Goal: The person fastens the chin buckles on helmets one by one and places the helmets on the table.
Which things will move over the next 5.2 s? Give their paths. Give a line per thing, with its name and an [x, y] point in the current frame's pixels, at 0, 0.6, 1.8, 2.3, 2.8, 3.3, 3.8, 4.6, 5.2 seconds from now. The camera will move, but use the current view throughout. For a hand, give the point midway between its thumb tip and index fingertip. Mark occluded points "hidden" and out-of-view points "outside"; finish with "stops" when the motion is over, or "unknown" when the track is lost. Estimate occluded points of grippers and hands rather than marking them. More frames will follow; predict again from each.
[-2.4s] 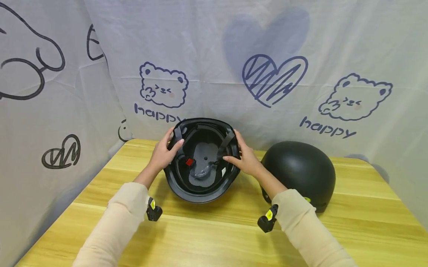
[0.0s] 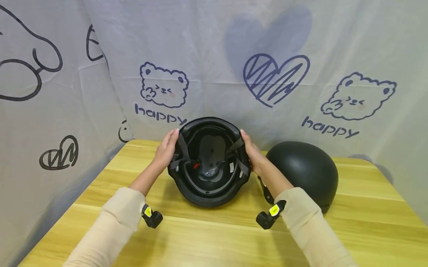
black helmet: [209, 162] [207, 156] [205, 146] [203, 149] [201, 166] [200, 179] [199, 184] [202, 182] [203, 177]
left hand: [178, 131] [176, 126] [172, 137] [172, 146] [173, 162] [171, 177] [171, 181] [175, 180] [177, 175]
right hand: [235, 140] [237, 142] [234, 145] [230, 153] [225, 171] [224, 189] [223, 195] [223, 193] [224, 187]

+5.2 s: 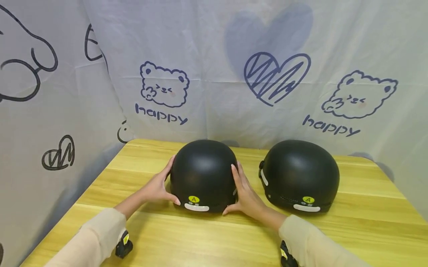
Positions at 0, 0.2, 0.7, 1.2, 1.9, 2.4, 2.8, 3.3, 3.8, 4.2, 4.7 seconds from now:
black helmet: [204, 177] [204, 175] [205, 171] [204, 168] stops

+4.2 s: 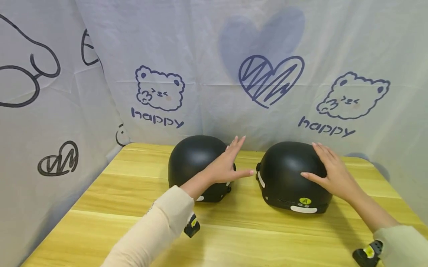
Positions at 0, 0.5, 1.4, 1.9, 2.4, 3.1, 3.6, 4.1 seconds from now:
left hand: [246, 152] [263, 171] [266, 183] stops
right hand: [301, 157] [317, 163] [319, 183] [319, 186] [318, 185] [318, 185] [318, 187] [319, 189]

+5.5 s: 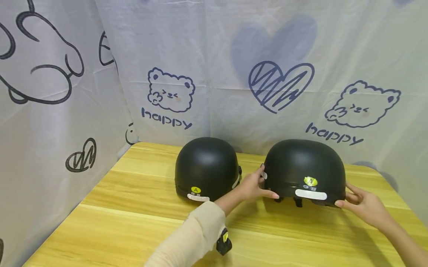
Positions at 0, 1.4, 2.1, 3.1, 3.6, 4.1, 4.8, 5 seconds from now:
black helmet: [305, 173] [302, 160] [299, 161] [301, 161] [304, 180] [299, 178] stops
left hand: [266, 176] [266, 163] [263, 163] [259, 151] [260, 154] [262, 162] [271, 180] [275, 188]
right hand: [332, 189] [329, 173] [329, 171] [335, 157] [330, 158] [321, 159] stops

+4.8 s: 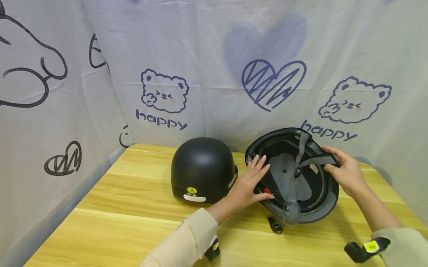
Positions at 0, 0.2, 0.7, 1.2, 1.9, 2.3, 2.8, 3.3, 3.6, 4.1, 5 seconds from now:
left hand: [266, 178] [270, 186] [268, 190] [263, 189] [263, 186] [262, 173] [266, 168] [265, 163] [262, 162] stops
right hand: [317, 155] [316, 156] [315, 155] [315, 154] [315, 156] [317, 157] [316, 160] [312, 162] [312, 161] [305, 157] [265, 189]

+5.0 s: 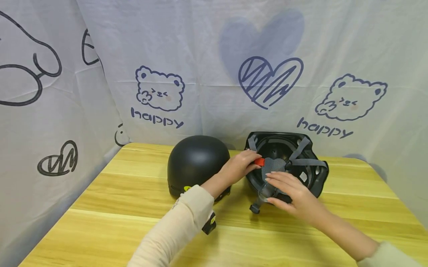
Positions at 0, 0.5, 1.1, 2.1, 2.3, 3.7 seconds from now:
right hand: [262, 187] [252, 200] [247, 206] [249, 206] [250, 207] [272, 175]

